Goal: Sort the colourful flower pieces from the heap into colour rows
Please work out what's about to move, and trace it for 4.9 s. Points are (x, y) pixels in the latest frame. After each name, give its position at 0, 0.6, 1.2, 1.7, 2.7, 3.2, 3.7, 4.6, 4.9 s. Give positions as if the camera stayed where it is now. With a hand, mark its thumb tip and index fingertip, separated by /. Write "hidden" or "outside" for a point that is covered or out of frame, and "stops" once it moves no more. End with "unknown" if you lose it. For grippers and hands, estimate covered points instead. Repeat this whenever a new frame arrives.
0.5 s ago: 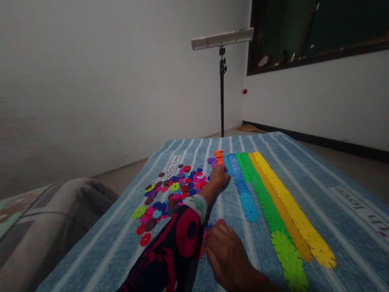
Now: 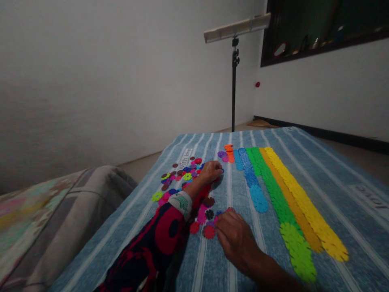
left hand: (221, 172)/(222, 172) (184, 208)/(183, 211) (192, 218)/(187, 215) (173, 195)/(171, 197) (177, 204)/(175, 198) (178, 206)/(175, 200) (177, 203)/(175, 201) (178, 197)/(183, 192) (178, 196)/(183, 194)

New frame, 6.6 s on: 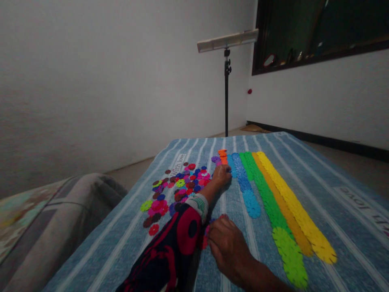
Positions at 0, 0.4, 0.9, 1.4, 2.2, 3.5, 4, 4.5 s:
left hand: (228, 175)/(232, 173) (234, 177)/(231, 173) (220, 183)/(220, 183) (175, 206)/(178, 207) (188, 214)/(189, 217) (188, 208)/(189, 208) (178, 194)/(182, 192) (175, 191)/(179, 189)

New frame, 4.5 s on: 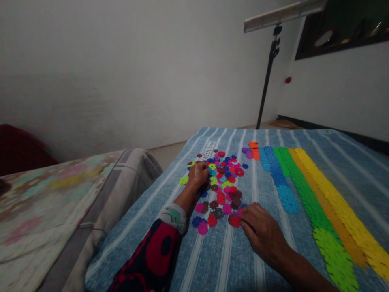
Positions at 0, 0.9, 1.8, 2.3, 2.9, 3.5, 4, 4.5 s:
lime green flower piece: (227, 185) (227, 185) (227, 185) (227, 185) (227, 185) (214, 177) hidden hidden
left hand: (206, 171)/(209, 170) (212, 176)/(212, 174) (213, 175)/(213, 173) (217, 174)/(216, 172) (214, 174)/(217, 174) (217, 176)/(218, 175) (219, 179)/(224, 173) (218, 180)/(224, 173)

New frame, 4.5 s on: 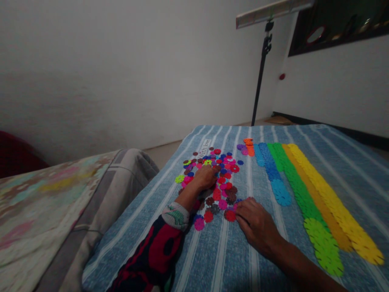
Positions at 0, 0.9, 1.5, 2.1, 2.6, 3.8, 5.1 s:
left hand: (214, 177)/(219, 170) (213, 179)/(216, 179) (214, 180)/(215, 180) (211, 173)/(212, 174) (213, 177)/(214, 179) (214, 178)/(217, 178) (258, 161)/(262, 160)

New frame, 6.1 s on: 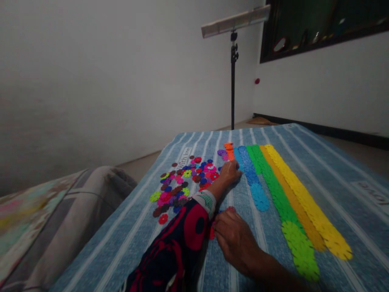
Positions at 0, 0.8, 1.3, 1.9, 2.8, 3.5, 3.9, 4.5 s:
left hand: (239, 173)/(238, 170) (202, 186)/(203, 189) (191, 179)/(193, 181) (193, 173)/(198, 169) (215, 185)/(219, 182) (240, 187)/(243, 187) (197, 197)/(200, 198) (199, 200)/(201, 200)

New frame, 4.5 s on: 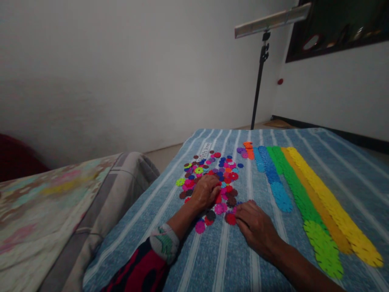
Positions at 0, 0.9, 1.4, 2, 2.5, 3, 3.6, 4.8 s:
light blue flower piece: hidden hidden hidden hidden hidden hidden (236, 168) (255, 167)
left hand: (220, 187)/(221, 188) (221, 188)/(221, 190) (220, 180)/(218, 185) (221, 177)/(222, 181) (228, 167)/(231, 170) unknown

